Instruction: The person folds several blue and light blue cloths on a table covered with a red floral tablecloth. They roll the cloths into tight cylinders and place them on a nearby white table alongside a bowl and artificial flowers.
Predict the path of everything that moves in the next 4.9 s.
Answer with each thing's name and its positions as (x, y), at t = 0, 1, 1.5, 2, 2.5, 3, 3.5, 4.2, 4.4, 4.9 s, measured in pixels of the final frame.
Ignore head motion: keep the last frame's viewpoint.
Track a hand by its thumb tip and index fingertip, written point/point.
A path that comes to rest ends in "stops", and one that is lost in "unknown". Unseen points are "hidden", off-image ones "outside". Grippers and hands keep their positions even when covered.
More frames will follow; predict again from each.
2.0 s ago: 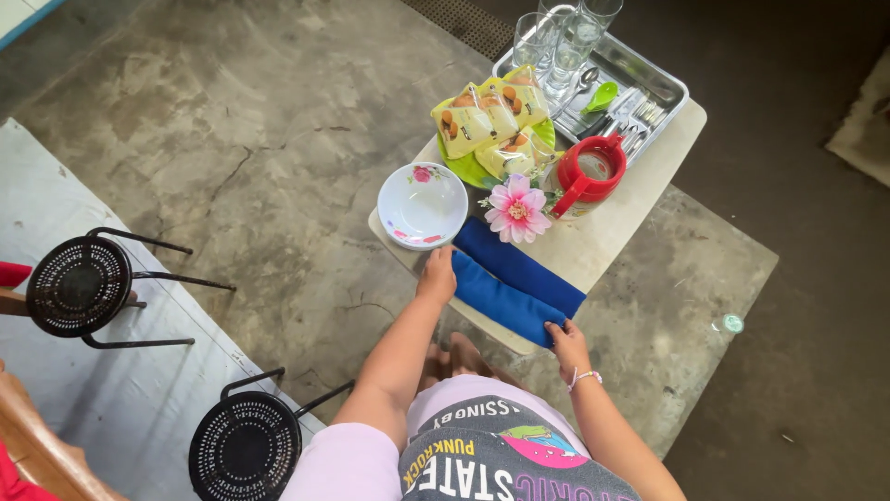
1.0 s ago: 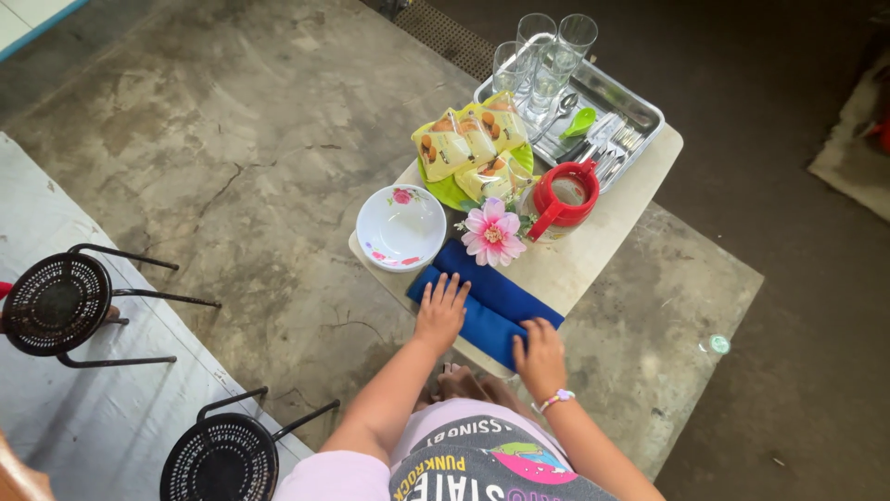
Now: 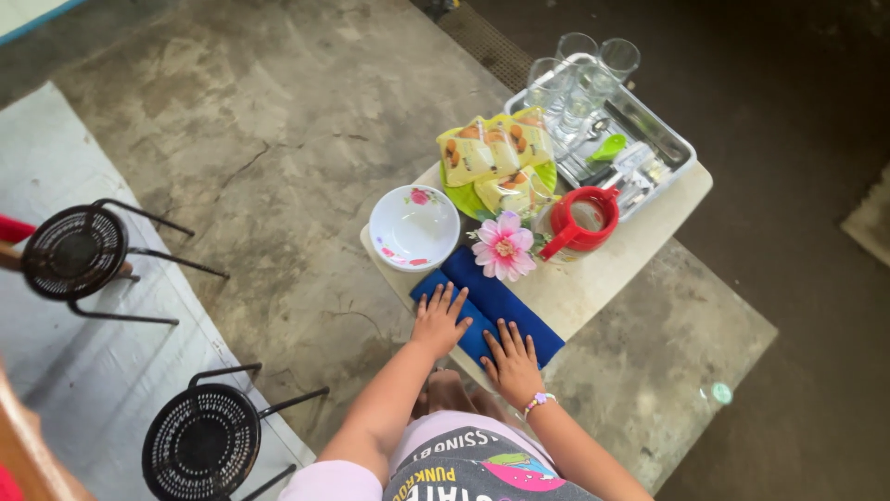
left hand: (473, 319)/(467, 288) outside outside outside outside outside outside outside outside outside
right hand: (481, 358)/(483, 330) (329, 489)/(314, 470) outside outside outside outside outside outside outside outside

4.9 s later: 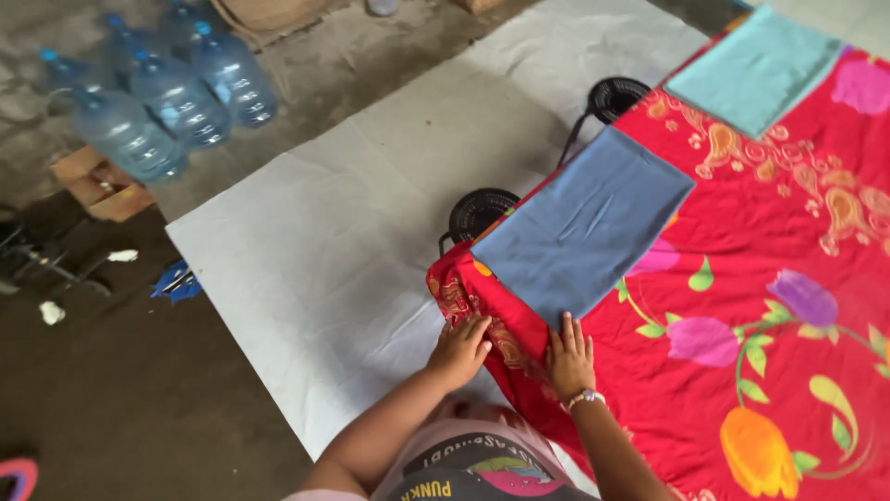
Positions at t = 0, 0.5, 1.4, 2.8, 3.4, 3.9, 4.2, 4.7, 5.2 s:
gray-blue folded cloth: (587, 227) (587, 227) (594, 213) (609, 212) (610, 207) (612, 198) (607, 209) stops
left hand: (489, 343)/(491, 316) (503, 318)/(511, 295) (551, 281)/(568, 273) (536, 218)/(528, 222) (532, 215)/(535, 205) (542, 232)/(562, 216) (538, 265)/(563, 259) (544, 263)/(567, 253) (528, 239)/(547, 233)
right hand: (548, 348)/(550, 326) (553, 346)/(555, 325) (580, 315)/(580, 297) (616, 291)/(619, 294) (610, 287)/(632, 280) (591, 268)/(609, 251) (561, 278)/(567, 253) (576, 276)/(578, 264) (588, 297)/(590, 272)

